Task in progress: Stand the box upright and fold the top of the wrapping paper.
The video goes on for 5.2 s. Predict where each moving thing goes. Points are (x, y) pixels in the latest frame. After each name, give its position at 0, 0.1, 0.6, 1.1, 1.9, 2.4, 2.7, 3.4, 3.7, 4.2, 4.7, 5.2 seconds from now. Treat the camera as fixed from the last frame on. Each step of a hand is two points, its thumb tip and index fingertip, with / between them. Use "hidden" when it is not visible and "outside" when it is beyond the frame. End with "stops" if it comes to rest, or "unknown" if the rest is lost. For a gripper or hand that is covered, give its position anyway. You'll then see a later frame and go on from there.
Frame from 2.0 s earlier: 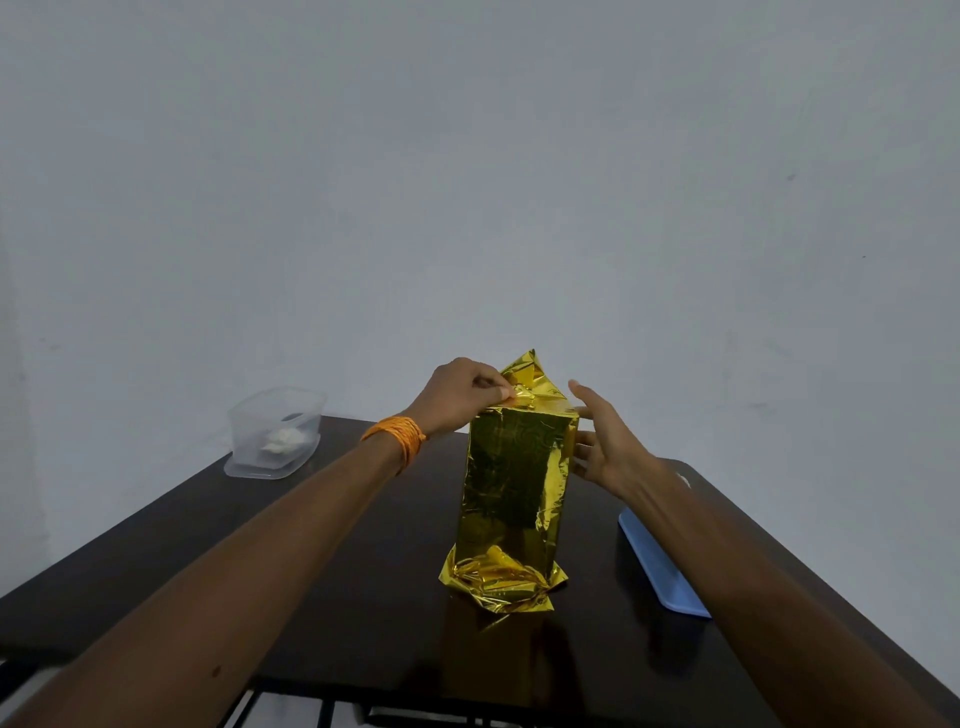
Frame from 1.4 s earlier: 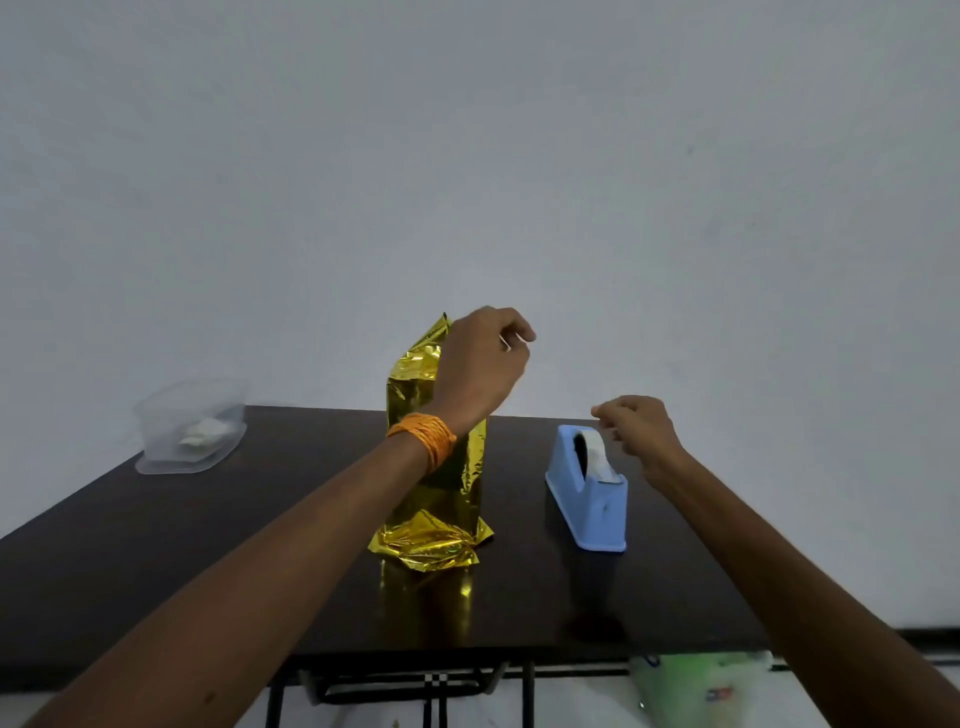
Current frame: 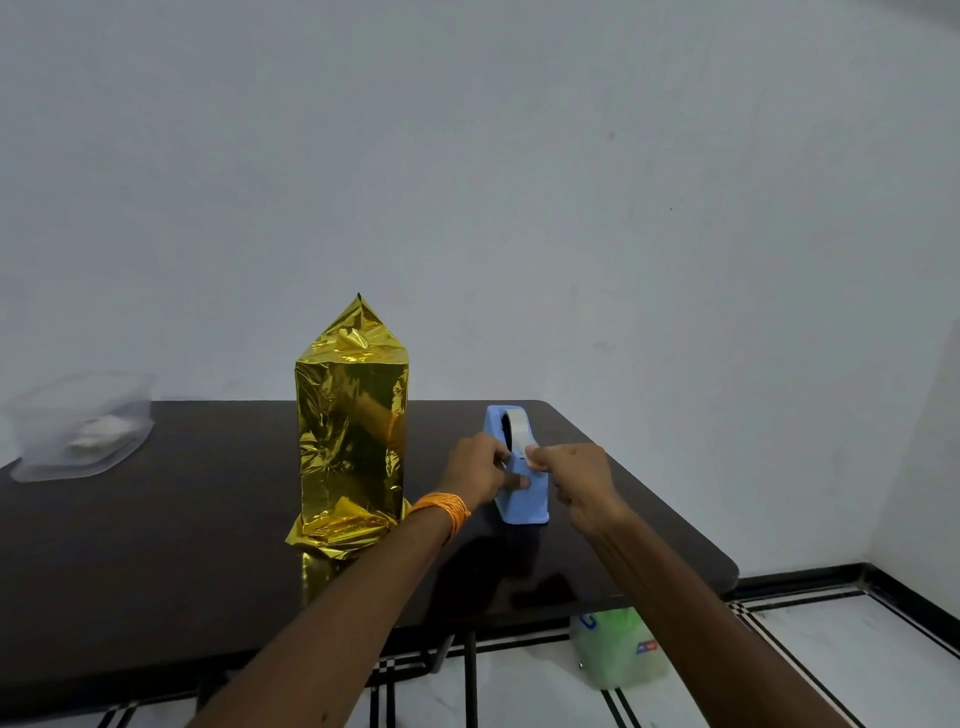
piece of clear tape: hidden hidden (543, 484) (505, 415) (349, 315) (340, 328) (336, 337) hidden hidden hidden hidden hidden
left hand: (529, 481)/(508, 463) (528, 480)/(509, 463) (522, 490)/(507, 458) (503, 406)/(498, 418) (354, 315)/(348, 313) (348, 337)/(334, 328) (349, 348)/(332, 337) (346, 346)/(321, 347) (330, 352)/(308, 332) (335, 348)/(332, 344) (324, 354)/(328, 364) (323, 347)/(297, 354)
right hand: (531, 455)/(537, 470) (529, 461)/(533, 476) (549, 484)/(568, 506) (529, 392)/(500, 425) (397, 339)/(423, 328) (373, 353)/(392, 360) (374, 352)/(391, 359) (374, 353)/(388, 358) (375, 353)/(391, 362) (373, 358)/(390, 366) (374, 356)/(390, 362) (321, 359)/(345, 344)

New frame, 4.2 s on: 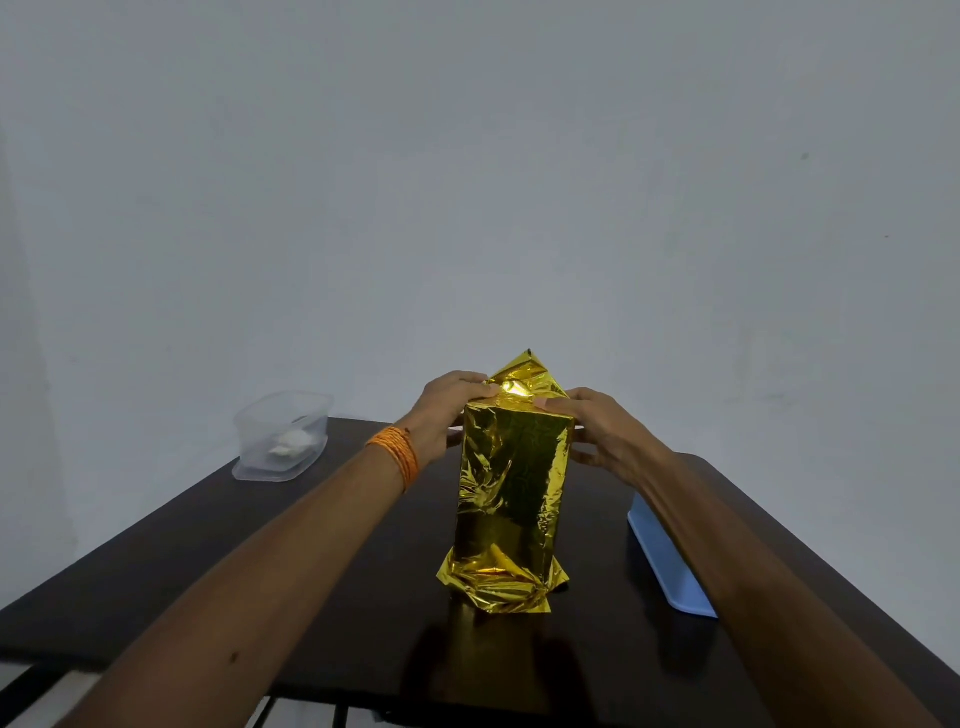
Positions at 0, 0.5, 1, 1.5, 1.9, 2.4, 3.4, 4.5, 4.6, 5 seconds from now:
box wrapped in gold foil: (511, 489) (511, 489) (494, 491) (503, 477) (496, 475) (501, 472) stops
left hand: (497, 389)/(492, 384) (487, 395)/(489, 405) (489, 389)/(462, 393) (452, 401)/(443, 376) (475, 404)/(479, 388) (509, 377)/(506, 381) (510, 340)/(512, 343) (651, 398)/(646, 402) (660, 431)/(661, 435) (683, 548)/(670, 541)
right hand: (533, 402)/(546, 410) (534, 400)/(546, 406) (490, 402)/(510, 387) (500, 424)/(531, 389) (542, 428)/(540, 406) (524, 382)/(522, 383) (523, 344)/(520, 351) (669, 410)/(662, 415) (694, 445)/(695, 460) (694, 516)/(696, 527)

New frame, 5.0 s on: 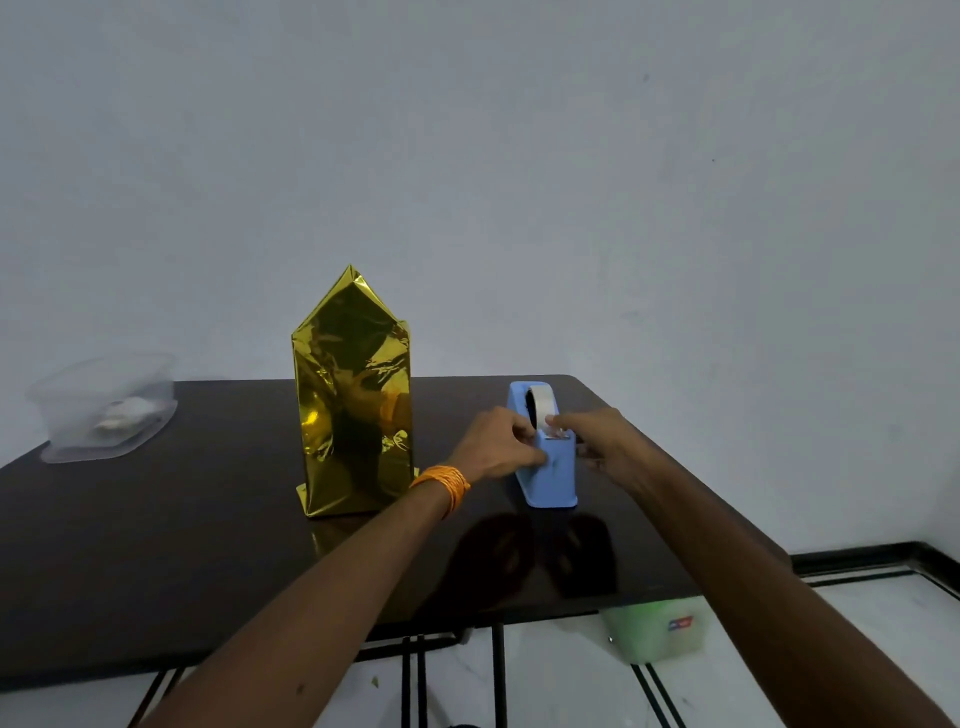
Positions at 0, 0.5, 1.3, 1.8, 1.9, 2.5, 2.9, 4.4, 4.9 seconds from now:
box wrapped in gold foil: (354, 408) (354, 408) (354, 408) (354, 408) (354, 408) (354, 408) (356, 412) (371, 431) (373, 432)
piece of clear tape: hidden hidden (555, 442) (550, 413) (539, 403) (399, 316) (351, 276) hidden hidden
left hand: (543, 456)/(533, 452) (561, 468)/(537, 451) (559, 469)/(534, 452) (513, 435)/(523, 406) (493, 387)/(509, 367) (328, 237)/(344, 252) (326, 290)/(349, 314) (372, 334)/(365, 318) (413, 367)/(377, 331)
right hand: (553, 426)/(556, 436) (549, 417)/(562, 433) (560, 448)/(573, 469) (565, 409)/(549, 421) (549, 382)/(531, 394) (401, 315)/(406, 280) (347, 272)/(369, 237) (364, 328)/(380, 288) (359, 322)/(384, 287)

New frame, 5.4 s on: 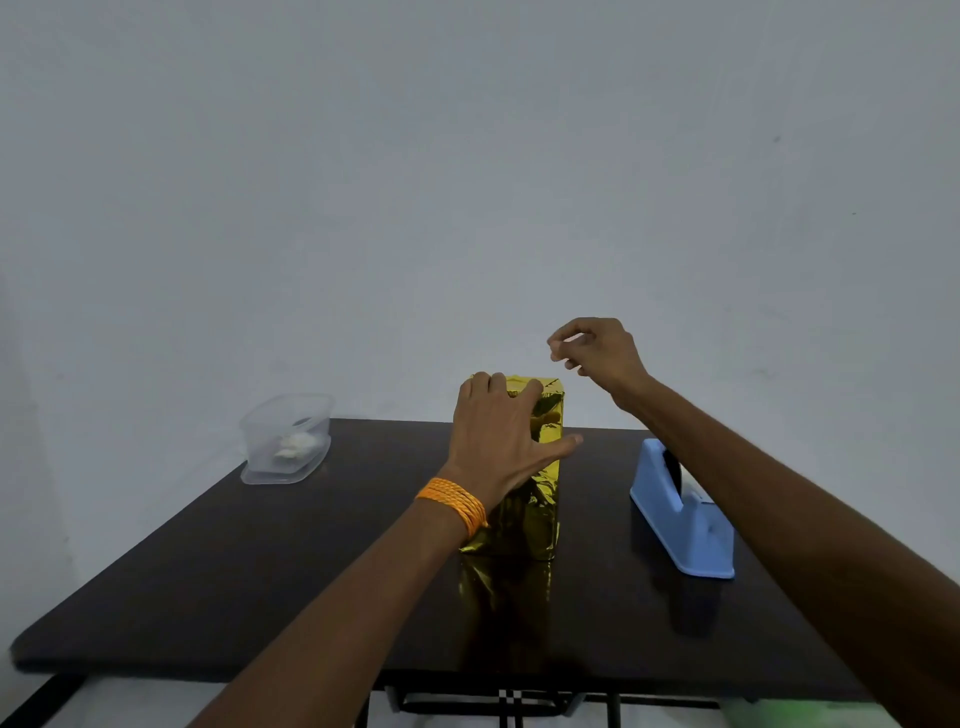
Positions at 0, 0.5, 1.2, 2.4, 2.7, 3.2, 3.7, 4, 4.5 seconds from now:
box wrapped in gold foil: (522, 477) (522, 476) (520, 476) (522, 482) (512, 472) (511, 473) (513, 472) (517, 468) (508, 456)
piece of clear tape: (550, 351) (509, 353) (515, 378) hidden hidden hidden hidden hidden hidden
left hand: (576, 430)/(531, 389) (577, 435)/(536, 385) (574, 435)/(536, 381) (572, 433)/(537, 376) (526, 345)/(509, 352) (503, 378)/(506, 371) (488, 368)/(496, 376) (476, 387)/(490, 403) (486, 432)/(484, 442)
right hand: (556, 347)/(553, 347) (517, 356)/(499, 299) (516, 379)/(492, 335) (521, 377)/(525, 391) (524, 377)/(526, 390) (521, 376)/(523, 393) (527, 375)/(528, 392) (553, 354)/(546, 375) (545, 455)/(542, 448)

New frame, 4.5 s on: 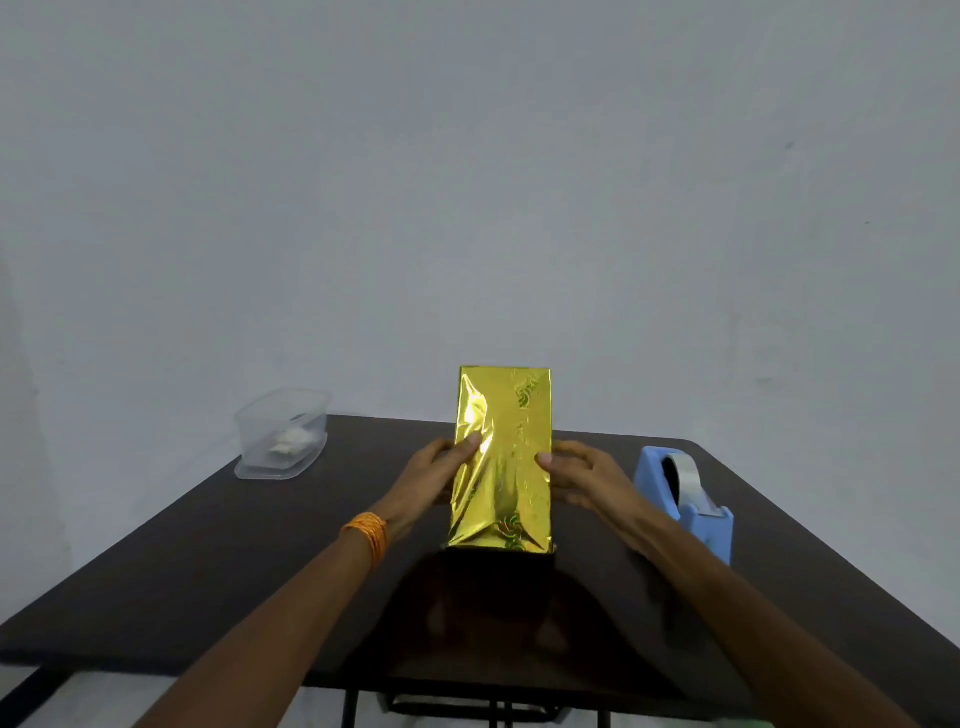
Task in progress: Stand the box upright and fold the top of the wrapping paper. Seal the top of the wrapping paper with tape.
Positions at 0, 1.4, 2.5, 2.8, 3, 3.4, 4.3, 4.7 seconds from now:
left hand: (479, 435)/(479, 445) (462, 421)/(480, 460) (480, 388)/(479, 401) (508, 447)/(470, 416) (507, 438)/(473, 396) (503, 438)/(476, 401) (505, 433)/(468, 387) (516, 426)/(469, 355)
right hand: (539, 460)/(537, 452) (549, 513)/(552, 444) (543, 413)/(542, 412) (542, 415)/(547, 401) (515, 489)/(574, 406) (496, 556)/(551, 430) (538, 465)/(584, 404) (575, 378)/(566, 365)

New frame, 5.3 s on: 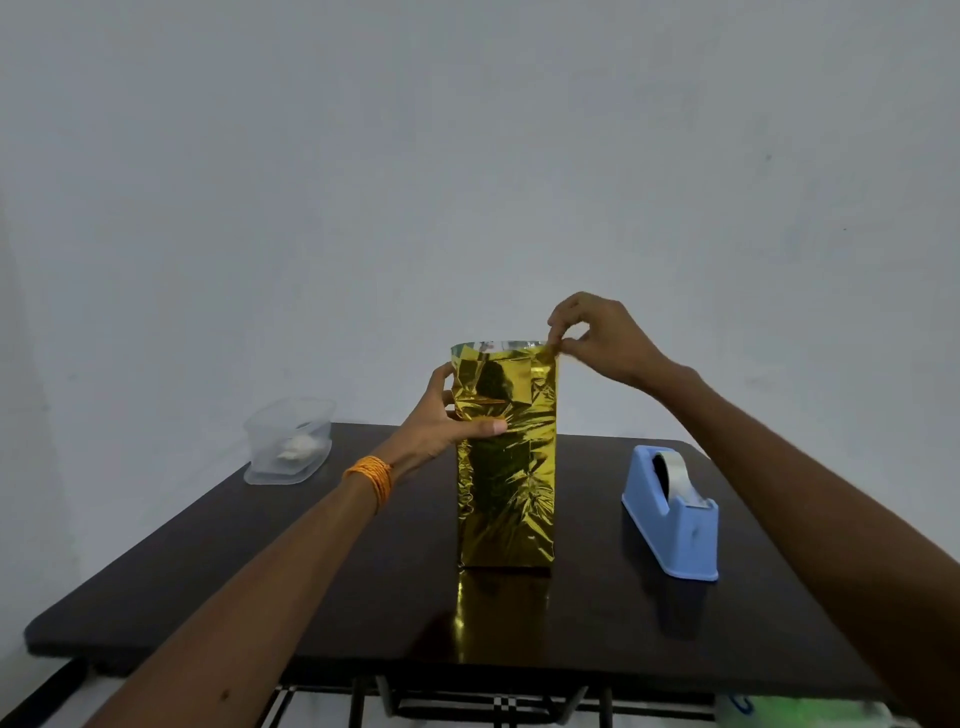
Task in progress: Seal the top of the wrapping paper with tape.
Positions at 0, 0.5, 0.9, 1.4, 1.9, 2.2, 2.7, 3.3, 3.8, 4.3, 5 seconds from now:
left hand: (503, 427)/(463, 367) (509, 382)/(500, 341) (513, 310)/(501, 344) (573, 354)/(539, 368) (527, 384)/(495, 384) (508, 322)/(507, 343) (501, 360)/(515, 367) (517, 398)/(515, 388) (537, 389)/(529, 391) (514, 403)/(514, 395) (515, 398)/(511, 393)
right hand: (555, 345)/(552, 347) (565, 378)/(577, 337) (526, 452)/(542, 380) (526, 450)/(546, 379) (532, 440)/(558, 387) (552, 369)/(526, 387) (527, 387)/(518, 393) (522, 391)/(519, 389) (523, 393)/(522, 393) (531, 393)/(526, 391) (690, 485)/(711, 502)

